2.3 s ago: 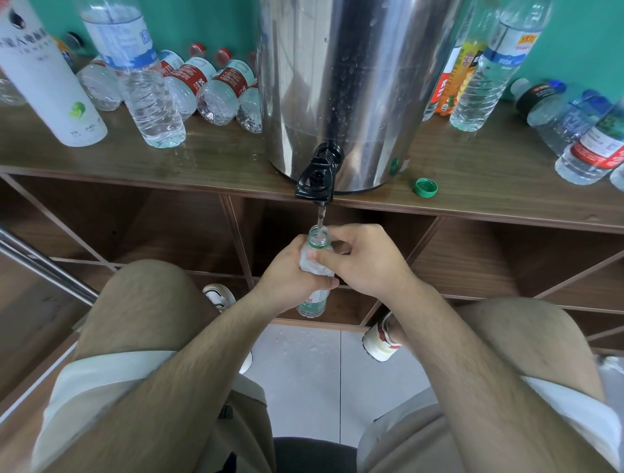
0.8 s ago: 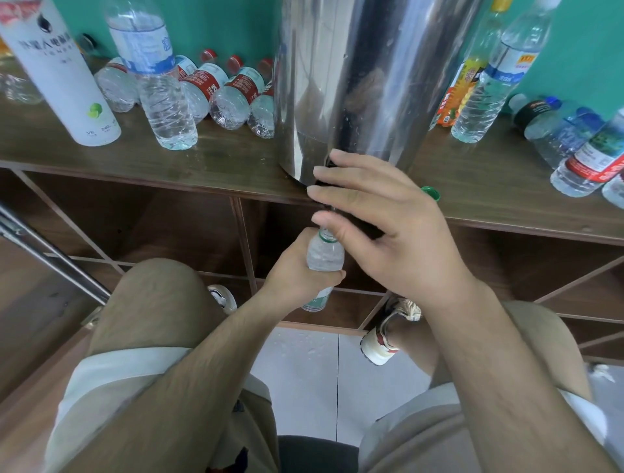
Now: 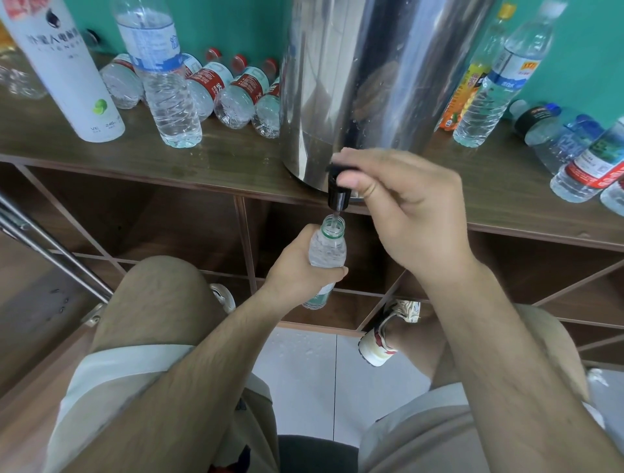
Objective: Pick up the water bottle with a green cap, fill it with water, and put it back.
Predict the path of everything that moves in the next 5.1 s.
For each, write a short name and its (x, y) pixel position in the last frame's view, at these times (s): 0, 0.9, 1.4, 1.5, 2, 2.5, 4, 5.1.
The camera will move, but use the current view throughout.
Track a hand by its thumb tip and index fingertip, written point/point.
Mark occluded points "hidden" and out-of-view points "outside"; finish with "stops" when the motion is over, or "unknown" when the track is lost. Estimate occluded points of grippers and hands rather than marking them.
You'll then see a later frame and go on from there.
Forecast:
clear bottle with green label: (325, 263) (322, 263) (322, 269) (323, 270) (326, 276) (332, 280) (363, 288) (475, 91)
green bottle cap: hidden (426, 197) (363, 240) (362, 240) (357, 246) (357, 259) (391, 248) (518, 22)
black dispenser tap lever: (341, 171) (345, 145) stops
left hand: (347, 268)/(331, 238) (346, 269)/(330, 236) (344, 277)/(332, 247) (343, 279)/(331, 253) (343, 287)/(333, 262) (346, 296)/(338, 268) (396, 297)/(370, 262) (494, 84)/(463, 101)
right hand: (351, 170)/(345, 154) (423, 202)/(425, 196) (355, 259)/(364, 227) (355, 257)/(364, 222) (364, 254)/(343, 232) (347, 247)/(372, 257) (368, 244)/(397, 253) (489, 96)/(527, 57)

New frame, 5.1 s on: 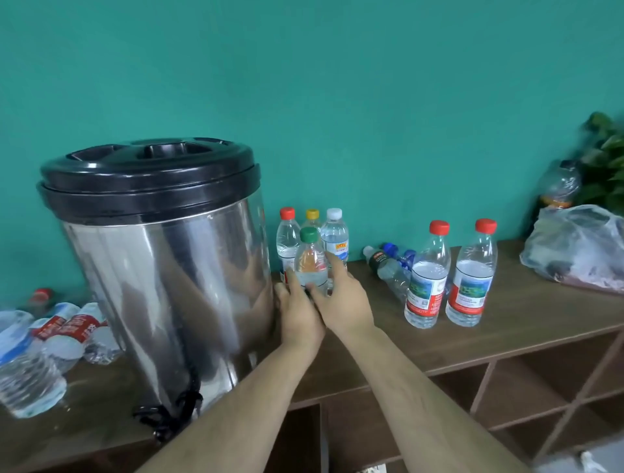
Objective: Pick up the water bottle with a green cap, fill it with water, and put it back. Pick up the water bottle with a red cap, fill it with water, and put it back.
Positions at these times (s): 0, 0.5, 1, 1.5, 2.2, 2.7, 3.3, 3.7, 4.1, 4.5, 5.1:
green bottle cap: (309, 234) (302, 223) stops
clear bottle with red label: (427, 281) (427, 281) (427, 281) (408, 294) (266, 472) outside outside outside outside outside outside
red bottle cap: (440, 227) (440, 227) (440, 227) (415, 240) (265, 393) outside outside outside outside (281, 392) (276, 399)
left hand: (312, 274)/(302, 283) (321, 305)/(310, 279) (425, 276)/(407, 239) (422, 289)/(399, 263) (275, 471)/(248, 411) outside outside outside outside outside/(214, 470) outside/(202, 457)
right hand: (311, 284)/(327, 250) (327, 279)/(332, 250) (431, 296)/(453, 267) (415, 310)/(432, 281) outside/(283, 459) outside (241, 445)/outside outside outside/(219, 466) (271, 398)/(282, 382) (269, 394)/(272, 381)

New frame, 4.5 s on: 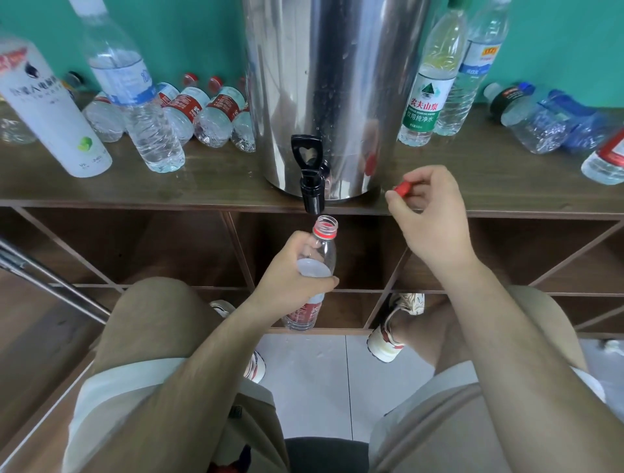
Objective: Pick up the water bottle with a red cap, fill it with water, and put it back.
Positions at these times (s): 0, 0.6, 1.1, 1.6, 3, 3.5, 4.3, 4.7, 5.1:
black dispenser tap lever: (307, 153) (307, 153) (308, 149) hidden (306, 193) stops
clear bottle with red label: (312, 274) (308, 262) (311, 258) (308, 259) (311, 256) stops
left hand: (337, 280)/(322, 244) (333, 263)/(312, 232) (338, 259)/(313, 223) (340, 253)/(318, 218) (335, 267)/(314, 230) (328, 271)/(317, 231) (340, 270)/(315, 240) stops
right hand: (389, 193)/(405, 179) (396, 183)/(398, 173) (302, 149)/(291, 137) (309, 204)/(291, 184) (309, 282)/(304, 244) (339, 268)/(317, 234) (292, 248)/(304, 227) (293, 251)/(303, 235) (294, 251)/(305, 237)

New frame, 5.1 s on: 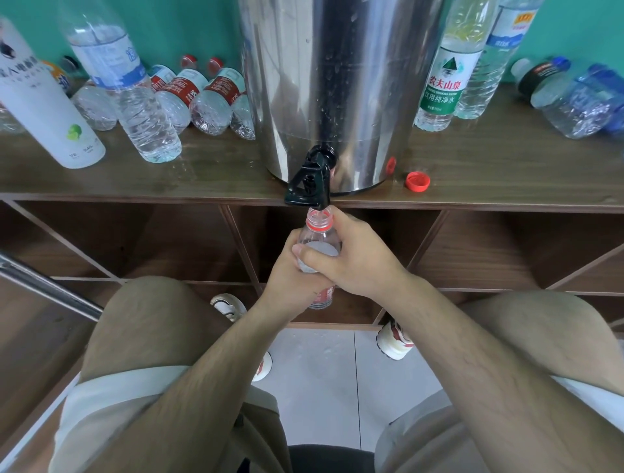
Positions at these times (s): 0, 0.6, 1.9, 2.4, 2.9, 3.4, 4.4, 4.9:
left hand: (347, 271)/(322, 235) (341, 271)/(319, 236) (347, 271)/(324, 241) (334, 265)/(319, 238) (346, 268)/(324, 237) stops

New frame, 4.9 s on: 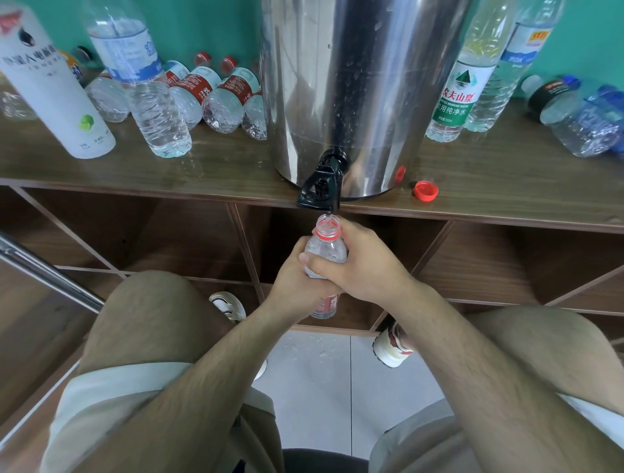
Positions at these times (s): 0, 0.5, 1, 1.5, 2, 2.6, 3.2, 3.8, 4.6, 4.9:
black dispenser tap lever: (320, 190) (320, 190) (320, 190) (319, 188) (325, 144) stops
clear bottle with red label: (325, 265) (324, 266) (325, 263) (325, 264) (326, 261) (327, 264) (326, 271) (331, 280) stops
red bottle cap: (425, 191) (425, 191) hidden hidden hidden (426, 191) (358, 234) (367, 251) stops
left hand: (349, 272)/(329, 243) (348, 275)/(329, 243) (350, 280)/(329, 245) (347, 278)/(328, 241) (347, 276)/(329, 242) (350, 279)/(330, 244) (342, 291)/(330, 255) (344, 299)/(334, 266) (348, 299)/(336, 268) (348, 292)/(333, 264)
right hand: (302, 255)/(313, 241) (302, 257)/(312, 243) (336, 220)/(370, 182) (318, 201)/(320, 175) (367, 183)/(362, 170) (419, 197)/(435, 172) (358, 248)/(357, 218) (351, 244)/(371, 252) (349, 239)/(386, 258) (353, 229)/(387, 260)

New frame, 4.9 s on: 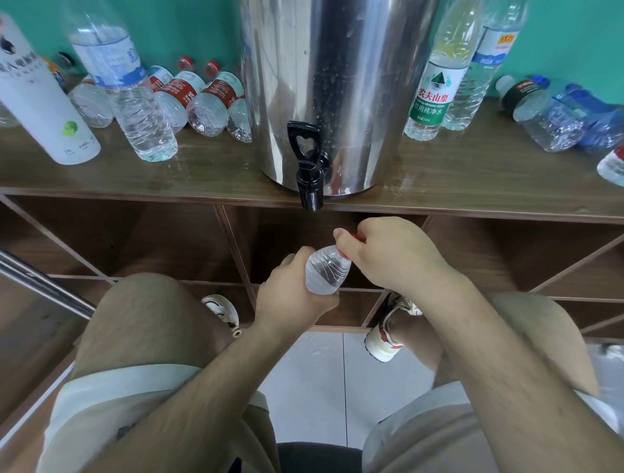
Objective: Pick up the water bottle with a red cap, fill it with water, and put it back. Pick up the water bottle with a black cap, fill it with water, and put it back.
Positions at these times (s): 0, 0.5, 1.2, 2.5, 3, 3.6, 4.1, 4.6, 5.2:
clear bottle with red label: (322, 277) (345, 275) (497, 116) (462, 87) stops
red bottle cap: (352, 243) (373, 217) (561, 13) outside stops
clear bottle with black label: (539, 114) (539, 114) (539, 114) (539, 114) (538, 130) (480, 206) (328, 279) (295, 259) (303, 255)
white bottle cap: (506, 85) (506, 85) (506, 85) (506, 85) (513, 100) (475, 128) (358, 218) (356, 220) (353, 221)
left hand: (336, 287)/(320, 261) (379, 284)/(351, 253) (527, 125)/(494, 90) (543, 119)/(550, 96) (540, 142)/(539, 132) (518, 221)/(469, 178) (355, 312)/(341, 258) (311, 282)/(306, 234) (317, 283)/(313, 237)
right hand: (338, 226)/(371, 255) (354, 222)/(377, 233) (544, 20)/(578, 43) (558, 131)/(577, 103) (545, 149)/(573, 128) (527, 238)/(517, 225) (332, 239)/(345, 241) (368, 216)/(369, 270) (352, 220)/(350, 223)

